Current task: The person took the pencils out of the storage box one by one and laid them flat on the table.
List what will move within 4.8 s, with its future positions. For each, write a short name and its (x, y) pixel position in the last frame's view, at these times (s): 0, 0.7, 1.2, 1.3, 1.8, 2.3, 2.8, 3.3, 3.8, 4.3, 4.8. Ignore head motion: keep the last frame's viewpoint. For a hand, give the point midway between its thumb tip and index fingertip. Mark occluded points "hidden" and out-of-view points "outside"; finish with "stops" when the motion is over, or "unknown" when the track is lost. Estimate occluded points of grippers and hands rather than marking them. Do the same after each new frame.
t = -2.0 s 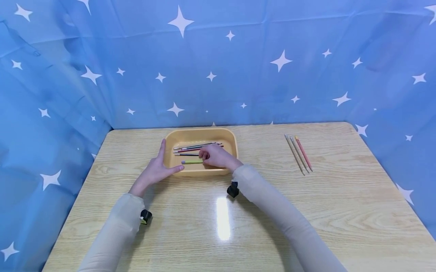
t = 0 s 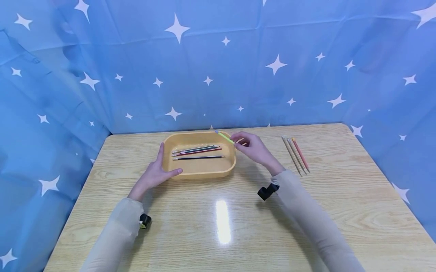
yellow-green pencil: (234, 144) (268, 149) (292, 150) (295, 150) (306, 153) stops
right hand: (238, 142) (271, 146) (296, 146) (300, 146) (310, 147) (310, 147) (310, 149) (310, 149) (307, 140) (273, 139) (249, 141)

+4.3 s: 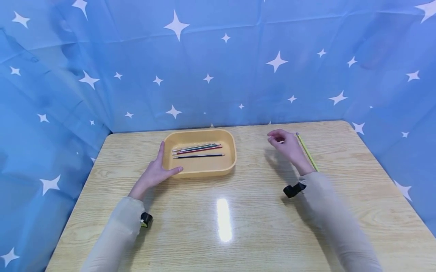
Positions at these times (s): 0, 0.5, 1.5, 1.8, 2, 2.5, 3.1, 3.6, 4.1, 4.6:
right hand: (274, 137) (250, 140) (211, 150) (204, 155) (203, 157) (204, 158) (205, 158) (205, 160) (205, 156) (209, 152)

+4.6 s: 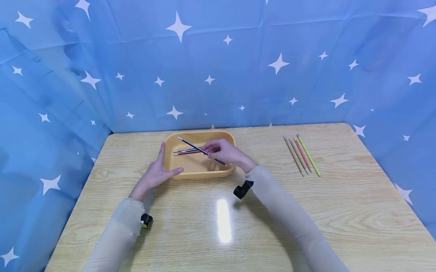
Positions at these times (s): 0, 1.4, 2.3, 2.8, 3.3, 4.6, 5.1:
dark navy pencil: (202, 151) (259, 154) (300, 154) (312, 153) stops
right hand: (210, 153) (267, 155) (307, 156) (319, 154) (321, 155) (321, 156) (311, 150)

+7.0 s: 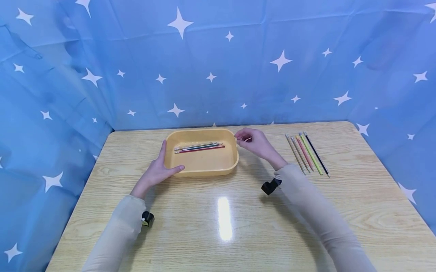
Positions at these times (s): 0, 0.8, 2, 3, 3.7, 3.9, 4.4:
right hand: (242, 139) (216, 148) (205, 151) (209, 154) (208, 158) (208, 158) (207, 154)

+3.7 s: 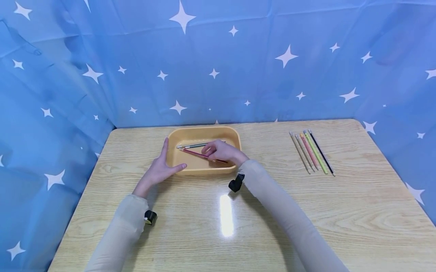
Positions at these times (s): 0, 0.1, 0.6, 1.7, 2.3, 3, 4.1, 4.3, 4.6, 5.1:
dark red pencil: (204, 156) (204, 156) (203, 151) (227, 139) (244, 141) (278, 149) (324, 150) (327, 151) stops
right hand: (210, 157) (210, 157) (210, 152) (235, 142) (253, 144) (285, 150) (328, 151) (332, 151) stops

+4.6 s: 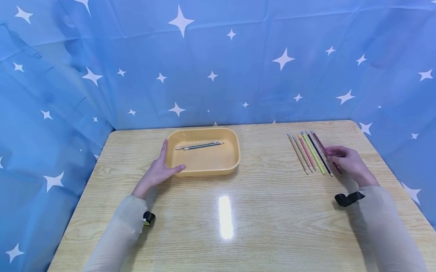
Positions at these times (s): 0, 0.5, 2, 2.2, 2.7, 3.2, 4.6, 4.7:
right hand: (332, 154) (332, 154) (319, 144) (305, 140) (272, 139) (250, 137) (207, 152) (205, 151)

